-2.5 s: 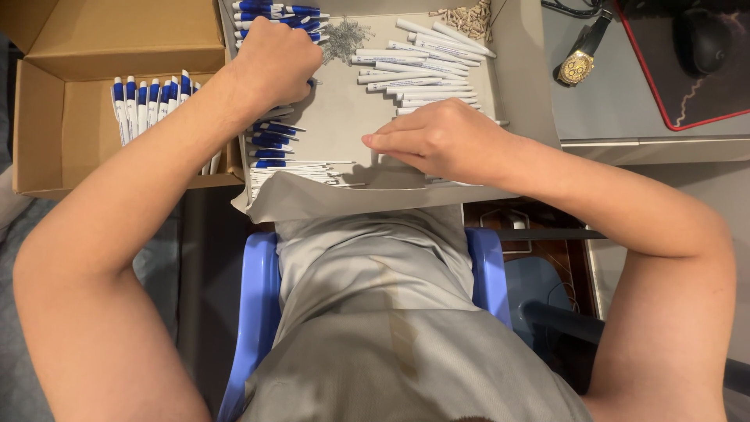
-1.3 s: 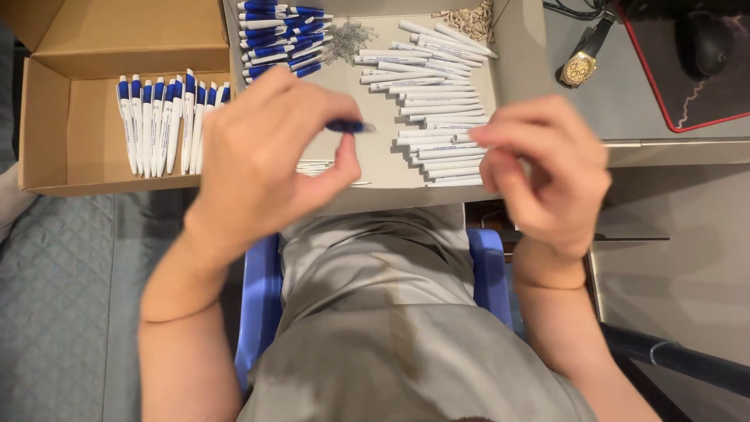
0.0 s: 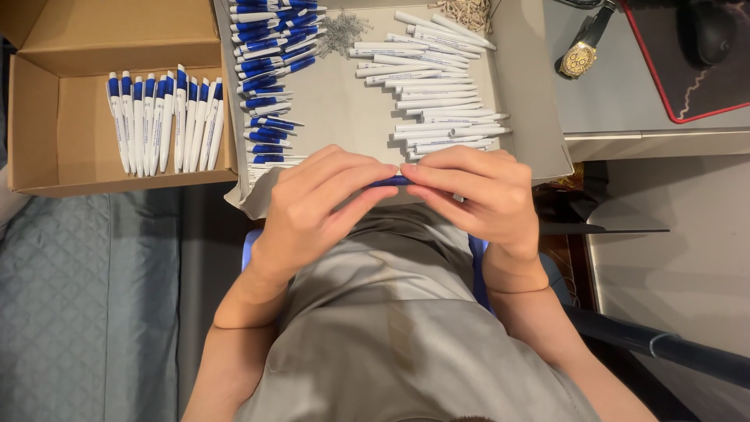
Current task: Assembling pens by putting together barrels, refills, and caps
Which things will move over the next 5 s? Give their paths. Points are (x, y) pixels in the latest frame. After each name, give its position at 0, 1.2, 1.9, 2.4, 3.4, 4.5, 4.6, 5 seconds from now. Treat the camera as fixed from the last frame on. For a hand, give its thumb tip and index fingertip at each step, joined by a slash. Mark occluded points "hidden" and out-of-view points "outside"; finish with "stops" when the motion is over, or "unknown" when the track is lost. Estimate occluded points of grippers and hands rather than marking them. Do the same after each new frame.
blue pen cap with white clicker: (390, 182) (395, 188) (401, 200) (398, 197) (361, 177) (374, 186) (373, 186) (372, 173)
white pen barrel: hidden (423, 187) (436, 198) (434, 198) (432, 171) (439, 175) (440, 174) (441, 165)
left hand: (395, 187)/(391, 171) (393, 196)/(397, 181) (396, 201)/(406, 195) (398, 197)/(408, 189) (377, 182)/(390, 155) (389, 188)/(400, 167) (388, 190)/(401, 165) (366, 173)/(391, 147)
right hand: (410, 183)/(406, 170) (407, 197)/(410, 172) (408, 197)/(414, 181) (404, 204)/(411, 178) (459, 158)/(449, 163) (475, 162)/(471, 185) (473, 167)/(467, 176) (469, 157)/(467, 150)

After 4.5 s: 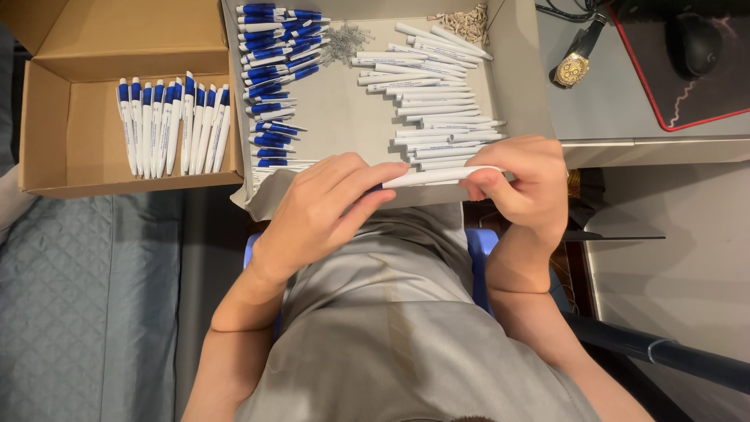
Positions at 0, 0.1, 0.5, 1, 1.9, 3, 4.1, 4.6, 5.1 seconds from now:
blue pen cap with white clicker: (375, 188) (374, 187) (373, 175) (359, 180) (360, 184) (359, 199) hidden (353, 190) (357, 199)
white pen barrel: (439, 177) (440, 176) (441, 167) (436, 173) (437, 171) (423, 188) stops
left hand: (390, 190)/(401, 169) (389, 191)/(402, 168) (367, 175)/(392, 149) (370, 175)/(387, 158) (377, 183)/(382, 168) (372, 199)/(380, 178) (378, 192)/(385, 176) (373, 194)/(378, 171) (378, 201)/(386, 180)
right hand: (474, 164)/(470, 187) (472, 169)/(467, 178) (468, 160)/(466, 153) (479, 170)/(475, 177) (476, 196)/(464, 151) (474, 176)/(468, 194) (468, 181)/(470, 194) (457, 180)/(460, 160) (469, 177)/(461, 184)

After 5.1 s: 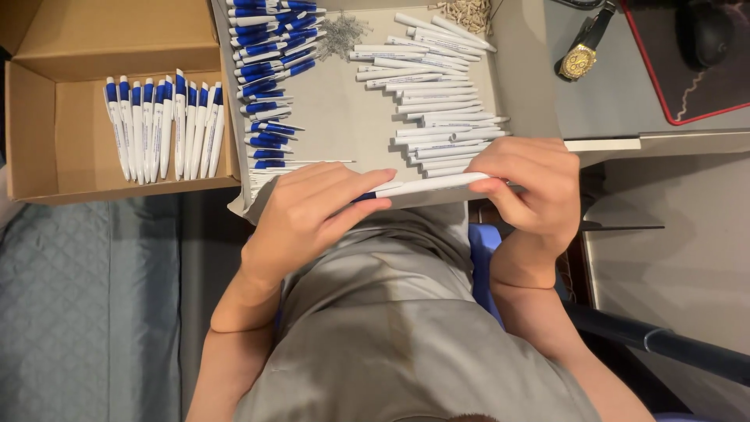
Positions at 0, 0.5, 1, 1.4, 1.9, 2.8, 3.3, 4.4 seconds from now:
blue pen cap with white clicker: (364, 197) (363, 194) (360, 196) (360, 199) (357, 205) (55, 37) (172, 60) hidden
white pen barrel: (432, 184) (435, 187) (434, 188) (434, 193) (433, 198) (144, 122) (187, 127) (192, 134)
left hand: (385, 199)/(393, 178) (385, 199)/(392, 180) (386, 201)/(388, 185) (388, 205)/(389, 183) (388, 215)/(390, 187) (85, 50)/(44, 13) (192, 69)/(170, 44) (213, 73)/(186, 62)
right hand: (477, 175)/(467, 181) (489, 179)/(465, 178) (462, 175)/(457, 176) (463, 188)/(465, 185) (466, 195)/(466, 196) (528, 110)/(485, 97) (529, 130)/(470, 117) (487, 129)/(467, 123)

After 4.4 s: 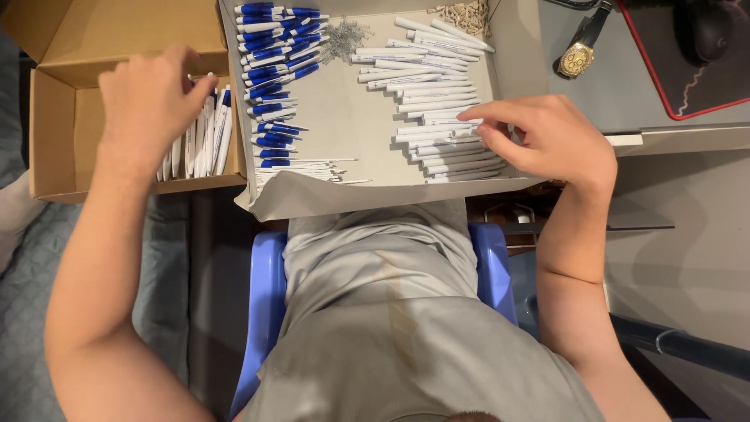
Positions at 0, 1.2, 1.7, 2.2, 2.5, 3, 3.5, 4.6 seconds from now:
white pen barrel: (200, 138) (214, 104) (214, 104) (214, 104) (214, 104) (214, 104) hidden hidden
thin white ink refill: hidden hidden hidden hidden (400, 92) (447, 128) (446, 117) (442, 120)
left hand: (220, 79)/(195, 69) (329, 179)/(326, 170) (323, 176)/(323, 175) (334, 168)/(328, 168) (378, 121)/(372, 123) (440, 106)/(426, 98) (385, 15)/(367, 22) (331, 43)/(337, 49)
right hand: (487, 128)/(467, 122) (507, 111)/(484, 107) (502, 114)/(481, 110) (510, 113)/(488, 109) (513, 117)/(492, 118) (462, 142)/(458, 139) (465, 141)/(469, 152) (465, 142)/(468, 155)

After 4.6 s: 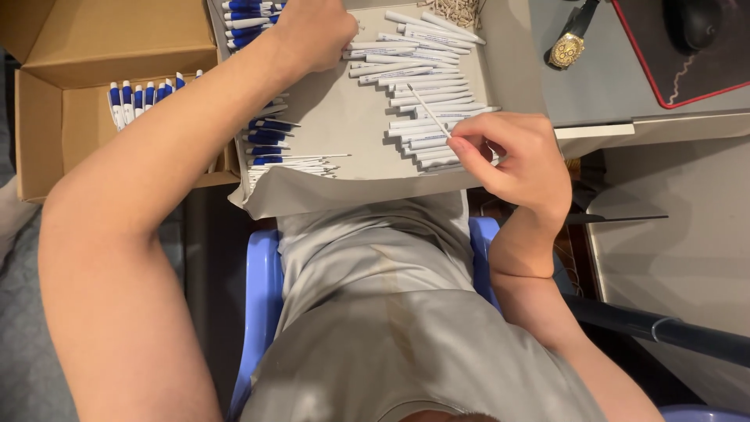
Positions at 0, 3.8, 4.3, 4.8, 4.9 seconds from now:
thin white ink refill: (430, 114) (427, 124) (419, 130) (424, 119) (426, 123)
left hand: (320, 39)/(326, 45) (339, 47)/(342, 46) unknown

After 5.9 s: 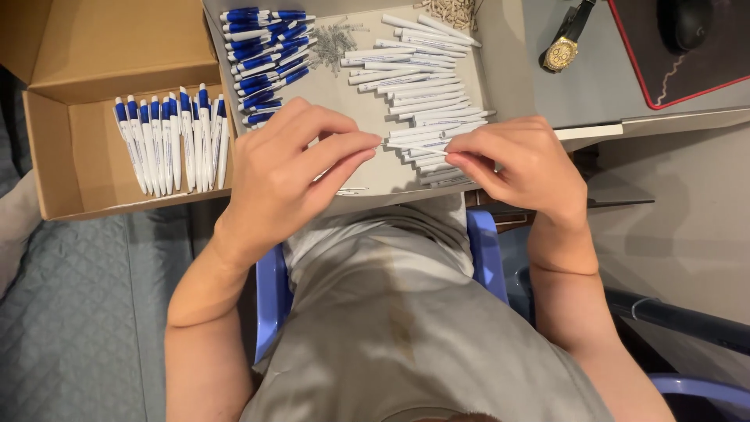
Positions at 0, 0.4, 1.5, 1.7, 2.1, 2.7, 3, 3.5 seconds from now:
thin white ink refill: (417, 149) (416, 157) (326, 168) (328, 164) (335, 159) (338, 151) (353, 139) (382, 141)
small metal spring: (383, 142) (399, 154) hidden hidden hidden hidden hidden hidden
small beige plastic pen insert: hidden hidden hidden hidden hidden outside (416, 33) (395, 136)
left hand: (373, 141)/(373, 140) (389, 158)/(392, 151) (335, 161)/(340, 166) (337, 159)/(337, 160) (342, 157)/(344, 155) (348, 148)/(348, 144) (355, 138)/(357, 132) (376, 141)/(371, 134)
right hand: (450, 152)/(456, 156) (442, 159)/(446, 159) (436, 17)/(452, 19) (432, 14)/(453, 23) (438, 14)/(455, 25) (438, 6)/(443, 3) (441, 42)/(433, 27) (415, 135)/(394, 122)

